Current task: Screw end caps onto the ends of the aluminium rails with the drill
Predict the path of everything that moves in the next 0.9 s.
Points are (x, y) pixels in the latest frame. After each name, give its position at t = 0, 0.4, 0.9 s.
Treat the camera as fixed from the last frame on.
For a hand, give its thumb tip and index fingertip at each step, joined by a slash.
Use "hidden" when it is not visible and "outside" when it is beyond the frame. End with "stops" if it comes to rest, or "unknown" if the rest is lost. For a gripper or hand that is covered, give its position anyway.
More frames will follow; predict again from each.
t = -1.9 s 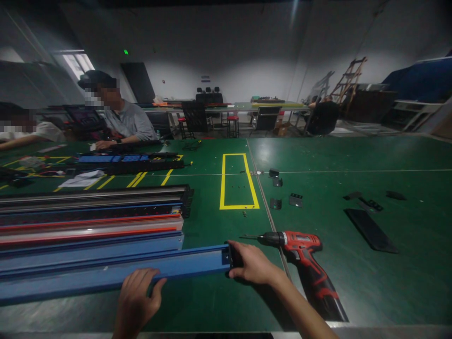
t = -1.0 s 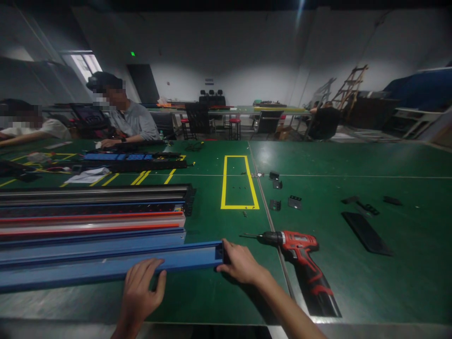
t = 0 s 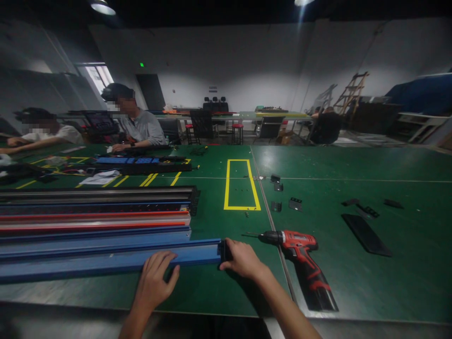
black end cap: (224, 250) (233, 250) (220, 250)
right hand: (220, 269)/(223, 245) (231, 264)/(234, 247) (215, 269)/(220, 250)

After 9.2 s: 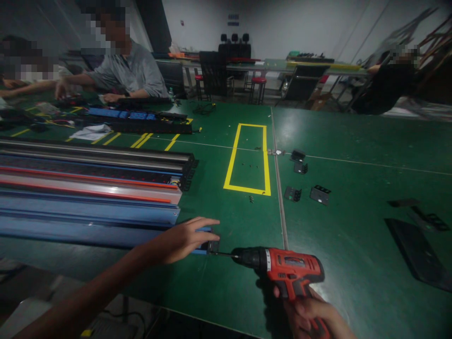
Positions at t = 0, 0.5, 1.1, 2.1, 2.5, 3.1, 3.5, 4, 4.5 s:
blue aluminium rail: (102, 234) (106, 233) (108, 234) (110, 234) (107, 234) (85, 240) (68, 245) (52, 248) (48, 251)
red and black cordless drill: (291, 276) (293, 275) (294, 274) (292, 272) (290, 272) (291, 273) (290, 269) stops
right hand: (295, 308)/(277, 294) (295, 306)/(282, 292) (299, 307)/(280, 288) (295, 304)/(277, 286) (293, 296)/(276, 286) (282, 280)/(286, 286) (273, 280)/(287, 289) stops

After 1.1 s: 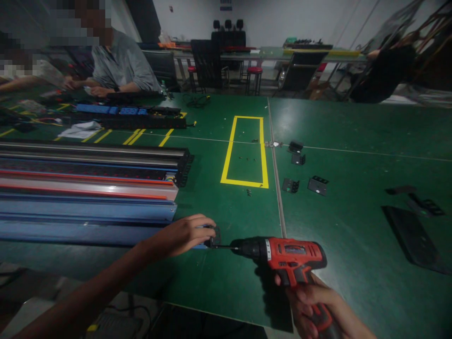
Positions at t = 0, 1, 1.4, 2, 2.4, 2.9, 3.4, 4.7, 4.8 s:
blue aluminium rail: (102, 234) (104, 233) (100, 234) (78, 241) (60, 246) (43, 250) stops
left hand: (207, 237)/(214, 239) (200, 236)/(214, 240) (201, 232)/(214, 240) (199, 230)/(215, 239) (205, 230)/(215, 240) (203, 231)/(216, 239) (199, 230)/(216, 238) (201, 229)/(216, 239) (202, 229)/(216, 239)
right hand: (298, 296)/(279, 278) (294, 293)/(276, 276) (292, 285)/(275, 276) (280, 270)/(285, 276) (272, 271)/(286, 279) (276, 269)/(285, 280) stops

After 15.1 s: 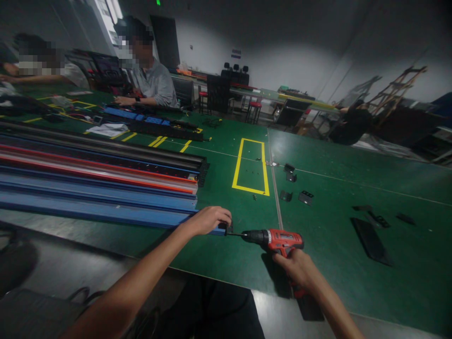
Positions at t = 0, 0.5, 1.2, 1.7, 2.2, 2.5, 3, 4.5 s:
left hand: (221, 220)/(230, 229) (220, 219)/(229, 228) (225, 215)/(234, 209) (218, 237)/(231, 223) stops

